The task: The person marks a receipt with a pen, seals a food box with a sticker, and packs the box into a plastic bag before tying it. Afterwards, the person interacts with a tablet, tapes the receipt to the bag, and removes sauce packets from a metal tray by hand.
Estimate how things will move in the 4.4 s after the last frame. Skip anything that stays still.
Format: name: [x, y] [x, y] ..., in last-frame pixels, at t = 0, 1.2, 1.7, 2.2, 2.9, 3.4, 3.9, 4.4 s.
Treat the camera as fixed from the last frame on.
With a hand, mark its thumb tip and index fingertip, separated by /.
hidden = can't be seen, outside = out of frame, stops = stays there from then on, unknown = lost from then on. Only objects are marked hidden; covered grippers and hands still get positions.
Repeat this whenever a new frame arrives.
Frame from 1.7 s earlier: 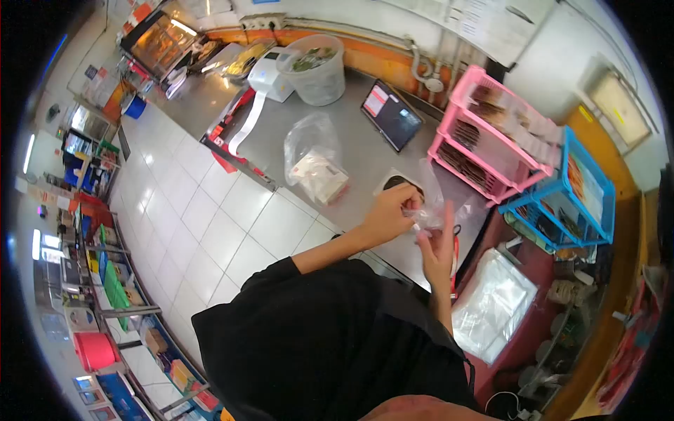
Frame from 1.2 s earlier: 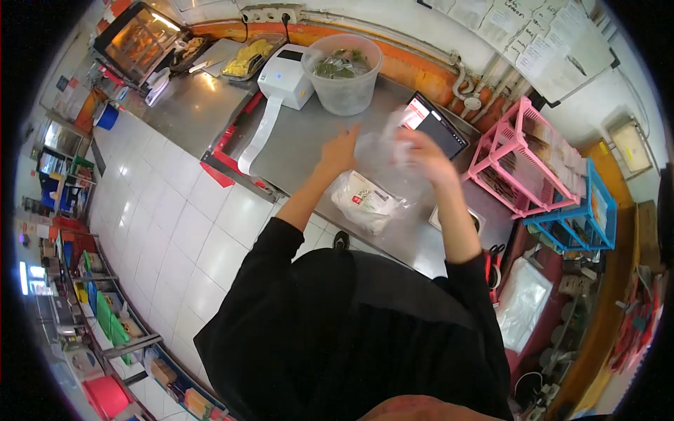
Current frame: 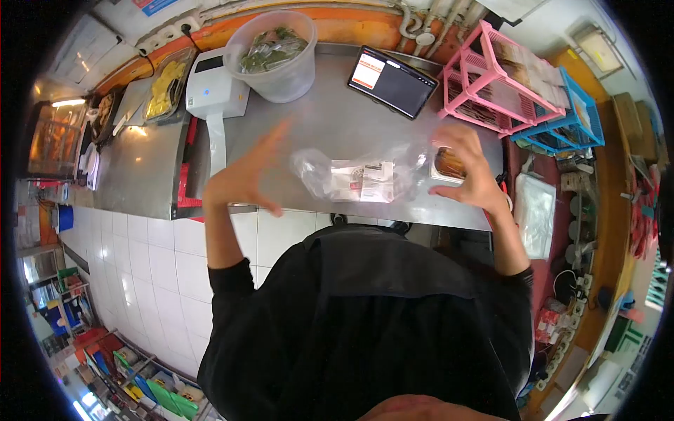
food box in clear plastic bag: [361, 179] [374, 187] [390, 178] [358, 142] [436, 147] [370, 186] [379, 176] [374, 177]
left hand: [290, 201]/[296, 130] [381, 176]/[385, 175] [382, 174]/[385, 175] [365, 118]/[366, 116] [413, 122]/[409, 118] [358, 175]/[356, 172] [374, 162]/[361, 152] [368, 187]/[370, 168]
right hand: [437, 196]/[428, 154] [413, 173]/[412, 160] [432, 165]/[402, 166] [427, 189]/[471, 120] [529, 148]/[536, 134] [523, 164]/[526, 159] [531, 165]/[531, 162] [547, 168]/[552, 163]

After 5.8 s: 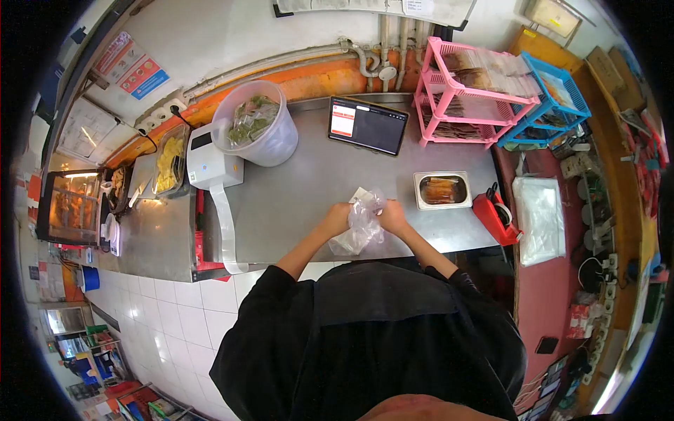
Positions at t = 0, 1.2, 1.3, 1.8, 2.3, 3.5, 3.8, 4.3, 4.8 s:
food box in clear plastic bag: [361, 222] [358, 215] [359, 215] [359, 215] [359, 215] [355, 216] [317, 224] [302, 227] [300, 232]
left hand: [358, 222]/[356, 215] [357, 215]/[357, 207] [358, 215]/[358, 207] [358, 214]/[360, 207] [358, 215]/[359, 206] [356, 213]/[351, 203] [310, 218]/[312, 209] [317, 241]/[286, 219] [315, 256]/[303, 237]
right hand: [374, 212]/[373, 205] [370, 210]/[369, 209] [368, 208]/[365, 207] [367, 214]/[366, 212] [366, 212]/[366, 210] [363, 225]/[363, 225] [359, 193]/[357, 187] [336, 167]/[343, 133] [350, 189]/[347, 173]

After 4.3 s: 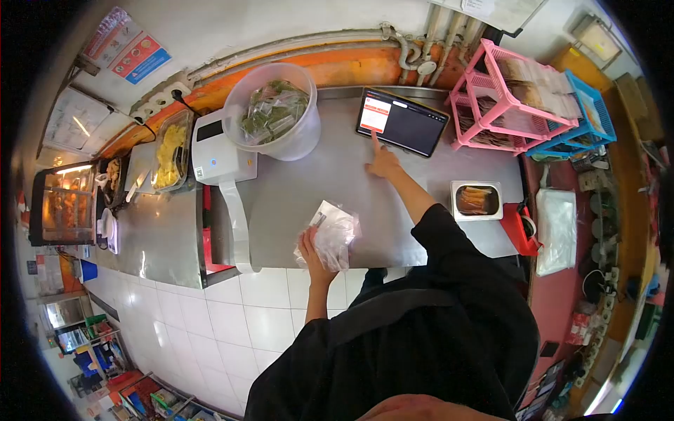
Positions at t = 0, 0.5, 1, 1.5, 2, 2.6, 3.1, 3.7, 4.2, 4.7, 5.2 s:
food box in clear plastic bag: [332, 236] [324, 236] [450, 293] [552, 336] [557, 327] stops
white paper receipt: hidden hidden hidden outside outside [545, 316] [510, 270] [522, 231] [536, 249] [545, 355] [553, 341]
left hand: [349, 252]/[316, 228] [342, 264]/[327, 241] [445, 305]/[449, 272] [544, 335]/[563, 341] [548, 317]/[569, 296] [544, 300]/[540, 298] [515, 272]/[505, 243] [526, 229]/[528, 210] [540, 261]/[545, 238] [547, 352]/[548, 356] [558, 340]/[568, 332]
right hand: [366, 167]/[376, 130] [380, 192]/[378, 174] [452, 345]/[451, 340] [485, 406]/[486, 402] outside [545, 339]/[550, 324] [529, 268]/[527, 262] [543, 243]/[539, 242] [536, 259]/[538, 263] [567, 362]/[564, 360] [564, 352]/[562, 350]

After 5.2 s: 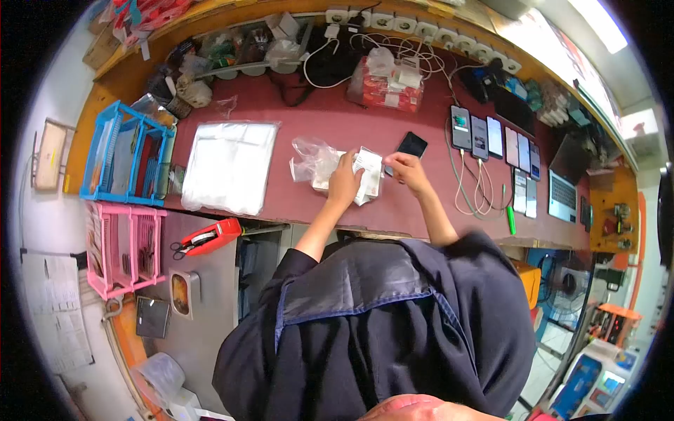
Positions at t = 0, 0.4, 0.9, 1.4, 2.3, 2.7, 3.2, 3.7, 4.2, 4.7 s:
white paper receipt: [368, 177] [368, 182] [367, 180] [338, 116] [338, 116] [338, 116] [338, 116] [338, 116] [338, 116] hidden
red-orange sauce packets: hidden hidden hidden hidden [170, 302] [169, 301] [176, 298] [174, 302] [173, 295] [72, 203]
left hand: [363, 171]/[354, 150] [366, 174]/[355, 150] [365, 174]/[343, 149] [348, 211]/[341, 189] [185, 318]/[181, 317] [183, 307]/[183, 307] [189, 304]/[190, 304] [173, 304]/[174, 304] [172, 318]/[168, 316] [183, 334]/[179, 333]
right hand: [388, 160]/[385, 162] [362, 158]/[366, 163] [378, 169]/[383, 182] [382, 177]/[388, 170] [232, 200]/[219, 185] [175, 289]/[170, 289] [175, 294]/[171, 297] [172, 296]/[170, 296] [180, 290]/[180, 288] [68, 194]/[68, 192]

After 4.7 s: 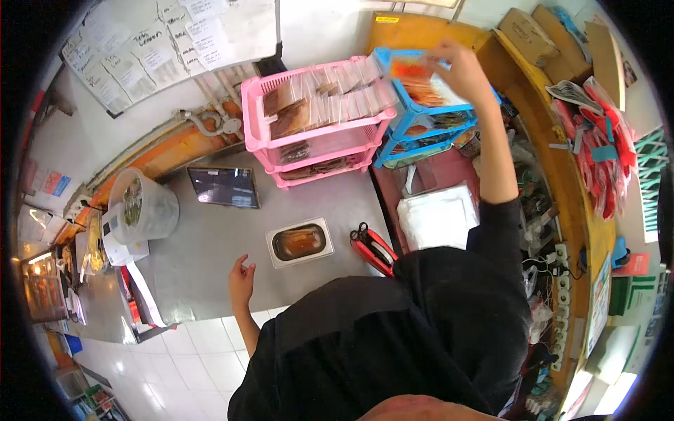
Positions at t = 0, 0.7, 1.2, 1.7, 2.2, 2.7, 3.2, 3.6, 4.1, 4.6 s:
small metal tray: [299, 242] [299, 242] [299, 242] [299, 242] [299, 242] [296, 242] [302, 243] [307, 226] [319, 217] [331, 208]
red-orange sauce packets: [413, 72] [419, 86] stops
orange sauce packets: [300, 242] [293, 243] [298, 240] [295, 240] [296, 244] [300, 243] [305, 238] [316, 210] [421, 151] [420, 121]
left hand: [254, 267]/[246, 256] [262, 286]/[253, 274] [259, 304]/[251, 294] [258, 304]/[250, 292] [257, 299]/[248, 288] [266, 254]/[267, 248] [283, 254]/[287, 252] [286, 237]/[290, 234] unknown
right hand: [427, 63]/[425, 57] [305, 242]/[294, 242] [311, 235]/[299, 231] [300, 245]/[300, 233] [300, 242]/[299, 239] [305, 240]/[304, 236] [309, 233]/[309, 230] [322, 206]/[324, 202] [434, 156]/[432, 155] [430, 115]/[427, 114]

